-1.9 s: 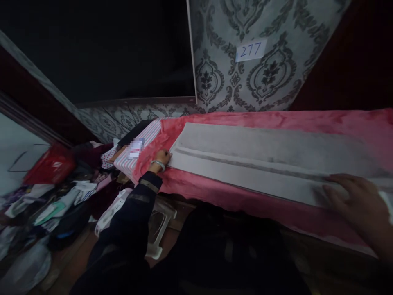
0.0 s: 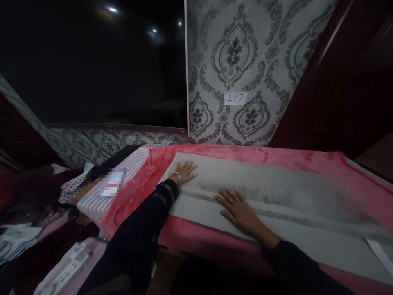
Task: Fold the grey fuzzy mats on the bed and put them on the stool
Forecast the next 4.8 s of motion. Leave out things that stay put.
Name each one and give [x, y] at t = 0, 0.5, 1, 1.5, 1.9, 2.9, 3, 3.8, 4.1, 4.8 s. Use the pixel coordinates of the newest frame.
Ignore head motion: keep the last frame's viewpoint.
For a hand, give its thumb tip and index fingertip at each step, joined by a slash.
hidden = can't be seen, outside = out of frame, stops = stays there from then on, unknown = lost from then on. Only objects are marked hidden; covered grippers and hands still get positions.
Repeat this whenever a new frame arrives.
grey fuzzy mat: [265, 202] [265, 202] [265, 202] [265, 202] [265, 202] [265, 202] [265, 202] [251, 184] [250, 186] [254, 185]
left hand: [196, 176]/[197, 168] [199, 163]/[195, 160] [222, 171]/[221, 163] [218, 165]/[217, 158] [216, 164]/[215, 157] [210, 158]/[204, 153] [212, 162]/[207, 156] [246, 199]/[249, 190] stops
right hand: [220, 212]/[214, 198] [224, 211]/[217, 195] [245, 180]/[241, 171] [264, 175]/[263, 166] [297, 176]/[293, 168] [328, 195]/[324, 186] [336, 201]/[330, 191] [361, 210]/[359, 203] [372, 202]/[370, 202] [374, 220]/[373, 207]

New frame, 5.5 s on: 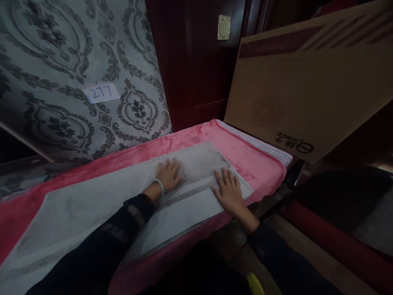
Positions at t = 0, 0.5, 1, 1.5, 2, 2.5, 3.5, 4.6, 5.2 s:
left hand: [185, 178]/[184, 165] [212, 161]/[214, 153] [210, 157]/[207, 150] [160, 171]/[160, 163] [156, 211]/[162, 193] [71, 204]/[74, 196] [91, 197]/[92, 188] [36, 257]/[39, 239] [25, 280]/[26, 260]
right hand: [212, 186]/[215, 171] [216, 187]/[218, 173] [219, 187]/[220, 174] [219, 188]/[221, 175] [196, 176]/[194, 166] [194, 178]/[192, 168] [199, 157]/[199, 151] [218, 177]/[219, 167] unknown

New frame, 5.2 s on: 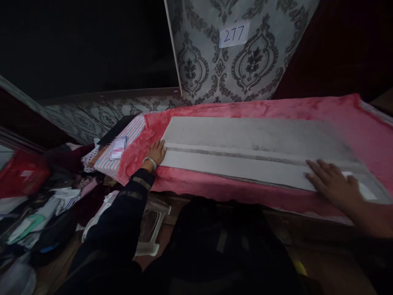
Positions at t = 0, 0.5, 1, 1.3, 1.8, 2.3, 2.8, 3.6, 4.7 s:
grey fuzzy mat: [249, 149] [249, 149] [243, 148] [249, 150] [264, 149] [264, 148] [270, 145] [273, 149] [274, 149]
left hand: [165, 149]/[163, 141] [161, 149]/[156, 142] [159, 149]/[159, 150] [170, 136]/[169, 139] [226, 162]/[228, 160] [219, 164]/[225, 161] [236, 159]/[242, 155] [255, 169]/[261, 164] [222, 165]/[222, 154]

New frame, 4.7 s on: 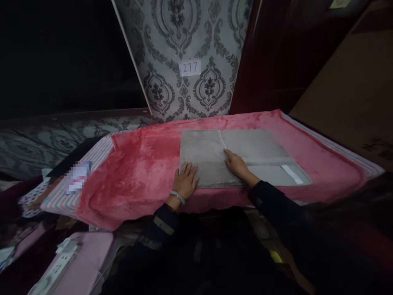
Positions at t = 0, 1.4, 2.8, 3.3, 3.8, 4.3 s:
grey fuzzy mat: [236, 157] [236, 157] [237, 156] [231, 156] [230, 139] [205, 160]
left hand: [197, 178]/[197, 167] [217, 143]/[219, 135] [187, 162]/[187, 159] [187, 144]/[185, 146] [185, 113]/[185, 115] unknown
right hand: [225, 161]/[223, 150] [207, 179]/[201, 165] [207, 182]/[206, 169] [218, 184]/[207, 167] [233, 153]/[220, 138] [189, 192]/[180, 178]

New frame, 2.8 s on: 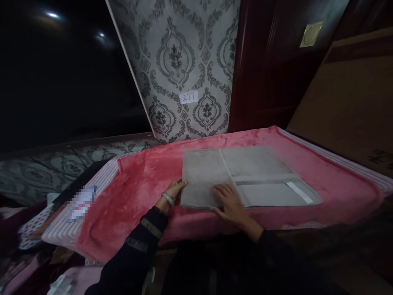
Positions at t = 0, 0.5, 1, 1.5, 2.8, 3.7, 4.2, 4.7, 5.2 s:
grey fuzzy mat: [239, 175] [234, 175] [231, 158] [209, 179] [211, 183] [207, 178] [204, 177] [206, 178] [204, 181]
left hand: [190, 183]/[190, 180] [190, 164]/[188, 166] [186, 135]/[187, 138] unknown
right hand: [212, 204]/[210, 189] [224, 206]/[211, 187] [235, 173]/[220, 158] [194, 216]/[184, 200] [196, 209]/[191, 204] [190, 212]/[186, 196] [243, 183]/[239, 172] [262, 176]/[260, 171] [245, 160]/[242, 163]

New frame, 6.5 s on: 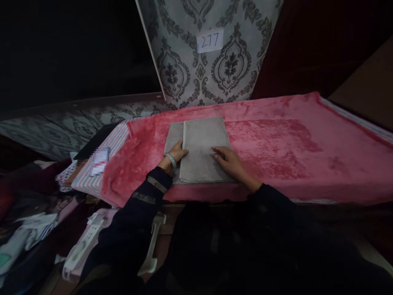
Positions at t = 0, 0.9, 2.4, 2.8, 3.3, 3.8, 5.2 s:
left hand: [191, 153]/[190, 141] [203, 141]/[202, 131] [206, 131]/[206, 124] [196, 130]/[191, 124] [198, 148]/[193, 136] [198, 147]/[193, 136] [192, 184]/[191, 168]
right hand: [214, 158]/[207, 150] [196, 176]/[190, 163] [207, 131]/[205, 126] [205, 132]/[205, 127] [205, 131]/[204, 125] [206, 131]/[206, 125] [211, 156]/[209, 147]

